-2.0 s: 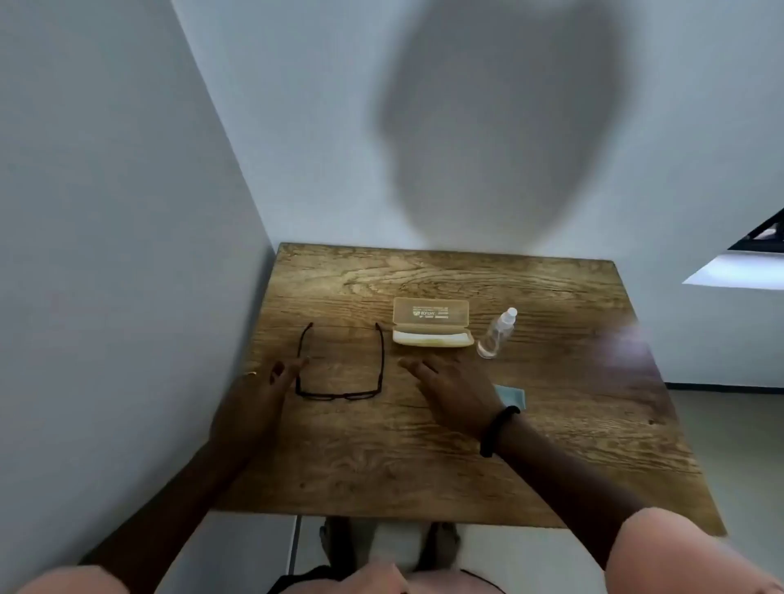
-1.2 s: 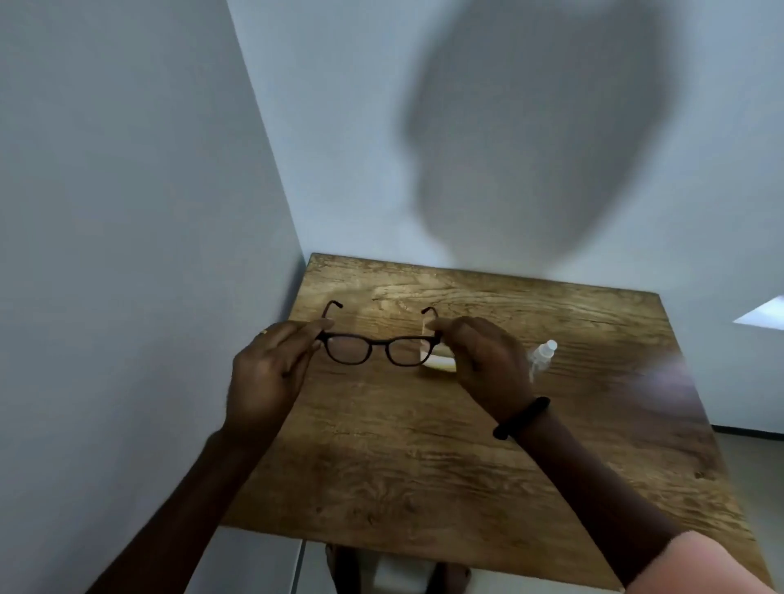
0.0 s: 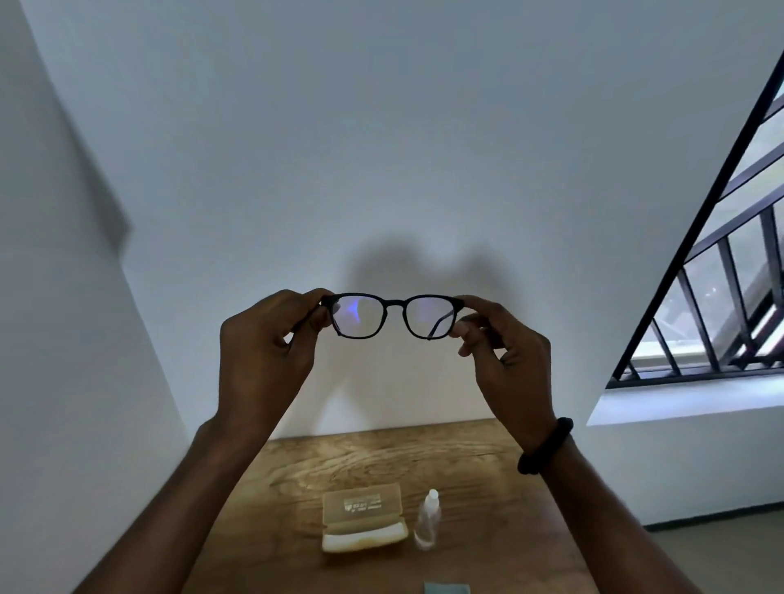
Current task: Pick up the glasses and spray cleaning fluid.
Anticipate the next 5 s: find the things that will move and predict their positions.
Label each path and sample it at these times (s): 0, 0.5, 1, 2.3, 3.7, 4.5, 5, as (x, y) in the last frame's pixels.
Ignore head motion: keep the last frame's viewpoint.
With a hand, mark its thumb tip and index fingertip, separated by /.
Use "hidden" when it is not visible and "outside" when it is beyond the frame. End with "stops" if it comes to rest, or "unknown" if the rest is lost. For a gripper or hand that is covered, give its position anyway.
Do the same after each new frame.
black-framed glasses: (394, 306) (387, 380) (387, 471) (358, 591) (353, 579) outside outside
small clear spray bottle: (428, 521) (428, 521) (424, 524) outside outside outside outside
left hand: (320, 304)/(331, 299) (323, 382)/(335, 376) (332, 480)/(338, 474) outside outside/(280, 586) outside/(291, 588) outside/(301, 589)
right hand: (470, 325)/(460, 302) (421, 529)/(448, 473) (414, 532)/(431, 485) outside outside outside outside

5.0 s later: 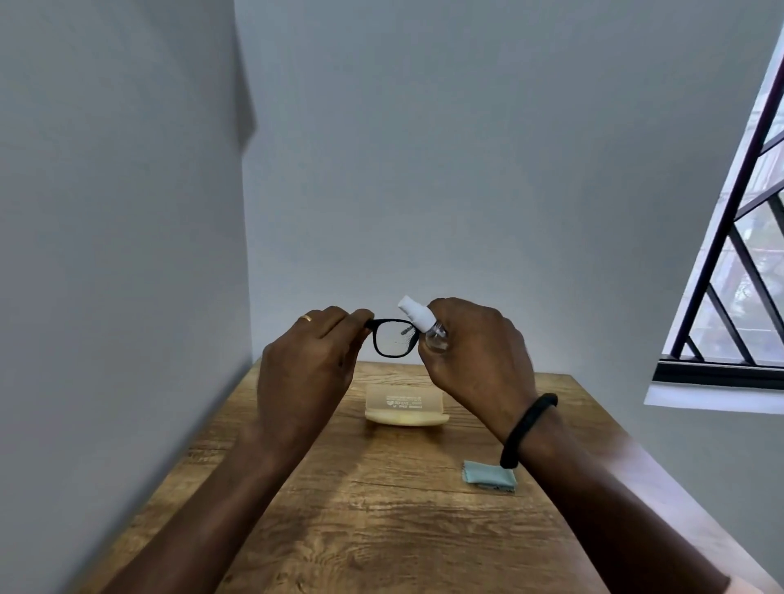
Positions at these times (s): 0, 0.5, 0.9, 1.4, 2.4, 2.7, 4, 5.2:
black-framed glasses: (410, 331) (408, 318) (413, 318) (423, 327) (407, 308) (420, 300) (409, 297) (401, 304)
small clear spray bottle: (435, 333) (460, 330) (469, 335) (474, 346) (453, 405) (434, 365) (457, 343) (469, 388)
left hand: (360, 325)/(364, 311) (405, 355)/(415, 352) (412, 340)/(422, 331) (395, 325)/(402, 320) (344, 300)/(345, 292) (355, 300)/(352, 289) (348, 293)/(343, 280) (343, 297)/(338, 288)
right hand: (430, 329)/(438, 341) (427, 317)/(429, 320) (426, 325)/(426, 320) (430, 324)/(437, 318) (417, 398)/(435, 344) (397, 361)/(420, 308) (430, 332)/(455, 288) (450, 390)/(467, 342)

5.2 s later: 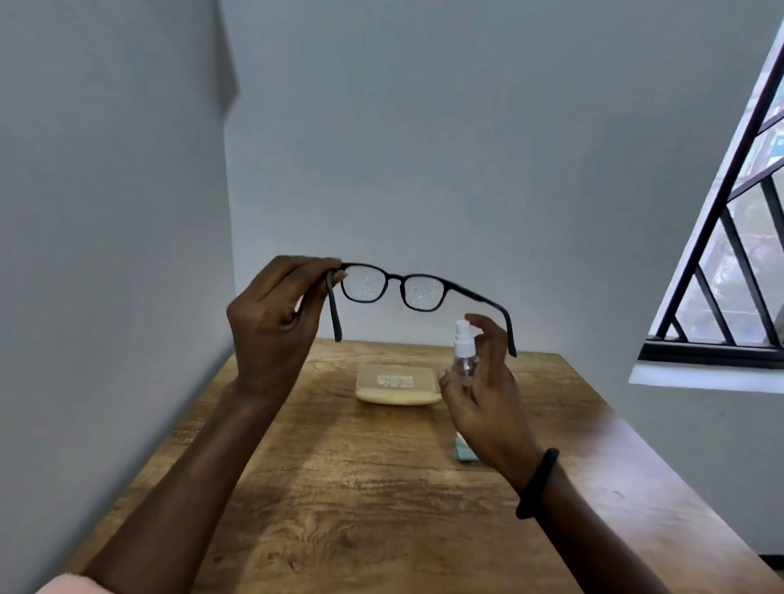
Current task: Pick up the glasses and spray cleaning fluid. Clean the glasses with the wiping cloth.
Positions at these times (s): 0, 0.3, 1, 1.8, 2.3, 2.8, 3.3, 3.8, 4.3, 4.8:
black-framed glasses: (394, 280) (394, 301) (396, 328) (407, 323) (403, 354) (397, 376) stops
small clear spray bottle: (464, 367) (475, 380) (465, 387) stops
light blue wiping cloth: (467, 449) (467, 449) (467, 449) (467, 449) (467, 449) (467, 449) (468, 445) (474, 443) (462, 429) (448, 433)
left hand: (333, 273)/(327, 262) (331, 290)/(325, 282) (337, 315)/(332, 306) (344, 320)/(342, 312) (356, 353)/(355, 347) (350, 376)/(350, 370) stops
right hand: (444, 369)/(462, 320) (466, 366)/(478, 336) (479, 372)/(504, 341) (468, 321)/(463, 315) (462, 357)/(455, 347) (494, 433)/(486, 428) (487, 448)/(488, 445) (502, 447)/(498, 443) (483, 418)/(487, 418) (473, 430)/(464, 428)

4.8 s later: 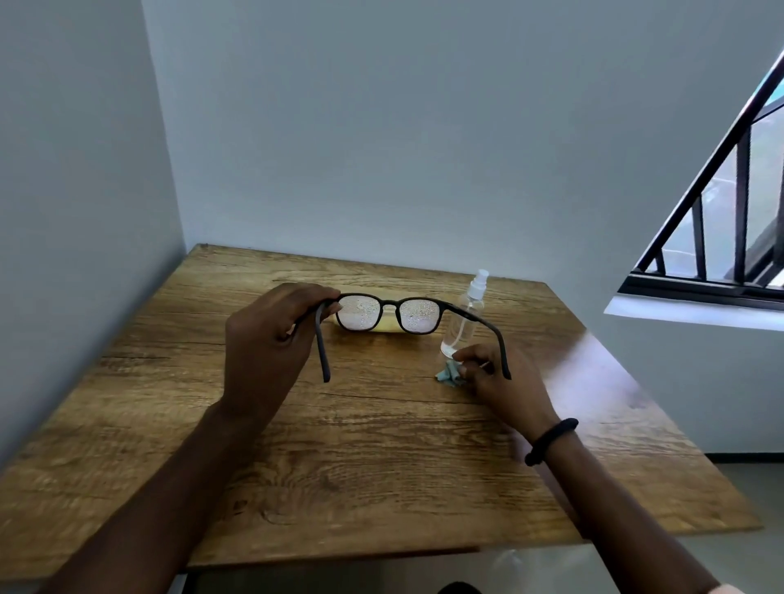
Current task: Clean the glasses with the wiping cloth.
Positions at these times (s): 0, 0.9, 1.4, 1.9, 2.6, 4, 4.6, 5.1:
black-framed glasses: (390, 306) (383, 297) (422, 278) (383, 292) (373, 308) (378, 306) (386, 306) (386, 301)
light blue wiping cloth: (451, 371) (379, 344) (342, 290) (343, 310) (340, 298) (349, 312) (362, 310) (403, 299)
right hand: (465, 363)/(455, 360) (389, 352)/(388, 335) (363, 300)/(357, 291) (357, 325)/(358, 313) (349, 309)/(356, 305) (348, 314)/(356, 310) (368, 310)/(374, 310) (413, 299)/(419, 305)

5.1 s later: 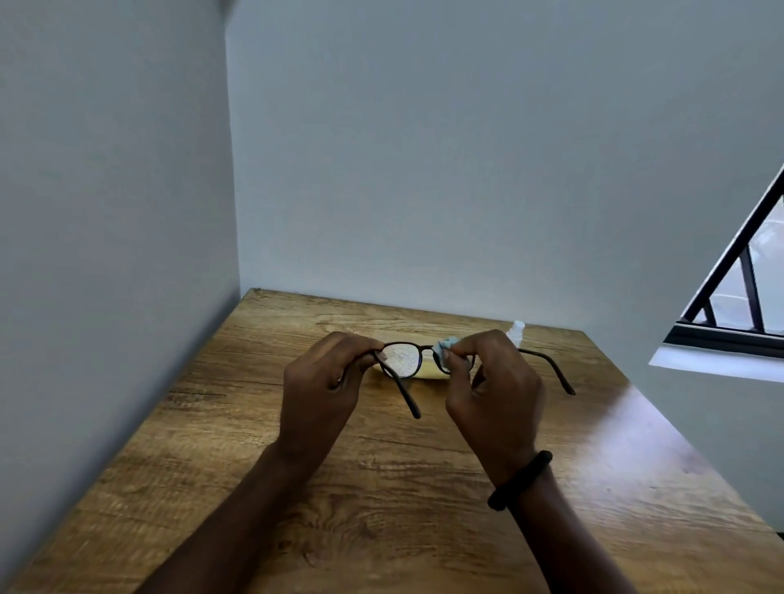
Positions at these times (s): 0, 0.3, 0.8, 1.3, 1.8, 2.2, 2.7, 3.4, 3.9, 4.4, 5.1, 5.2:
black-framed glasses: (428, 350) (424, 351) (420, 352) (424, 350) (414, 352) (418, 351) (421, 351) (421, 360) (419, 325) (398, 306) (406, 314) (403, 316)
light blue wiping cloth: (446, 352) (435, 348) (432, 351) (464, 347) (443, 366) (437, 352) (447, 348) (379, 353) (378, 357) (375, 356) (437, 315) (454, 310)
left hand: (371, 351)/(375, 342) (372, 355)/(376, 343) (370, 354)/(374, 340) (365, 347)/(371, 338) (359, 345)/(364, 336) (364, 342)/(367, 336) (371, 344)/(370, 337) (366, 349)/(371, 343) (369, 356)/(371, 348) (361, 353)/(363, 347) (390, 352)/(385, 346) (392, 352)/(387, 348)
right hand: (452, 349)/(458, 355) (438, 351)/(442, 354) (430, 352)/(436, 355) (468, 350)/(468, 359) (449, 377)/(452, 374) (447, 356)/(444, 357) (455, 351)/(456, 353) (388, 363)/(398, 357) (380, 360)/(387, 341) (375, 354)/(382, 346) (442, 313)/(446, 302) (456, 307)/(461, 293)

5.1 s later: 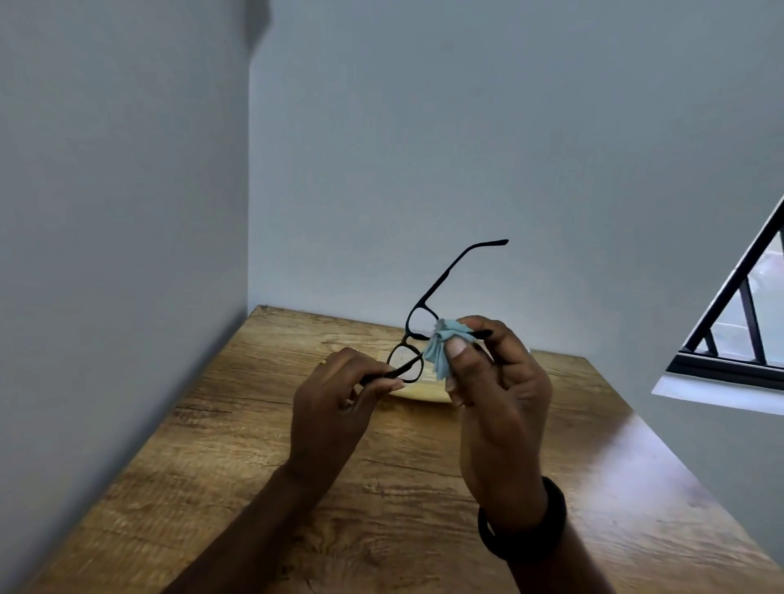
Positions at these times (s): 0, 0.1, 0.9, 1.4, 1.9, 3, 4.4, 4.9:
black-framed glasses: (413, 338) (410, 341) (408, 347) (407, 347) (405, 345) (380, 378) (369, 344) (380, 336)
light blue wiping cloth: (446, 343) (463, 338) (393, 372) (419, 367) (510, 331) (421, 399) (387, 358) (402, 361)
left hand: (396, 376)/(391, 370) (398, 376)/(393, 371) (382, 371)/(378, 368) (397, 382)/(387, 375) (392, 380)/(386, 376) (342, 338)/(347, 329) (364, 359)/(368, 342) (380, 360)/(375, 353)
right hand: (452, 341)/(454, 330) (464, 335)/(469, 322) (395, 380)/(399, 357) (418, 366)/(421, 357) (519, 330)/(509, 316) (425, 399)/(423, 394) (383, 368)/(381, 352) (399, 362)/(401, 355)

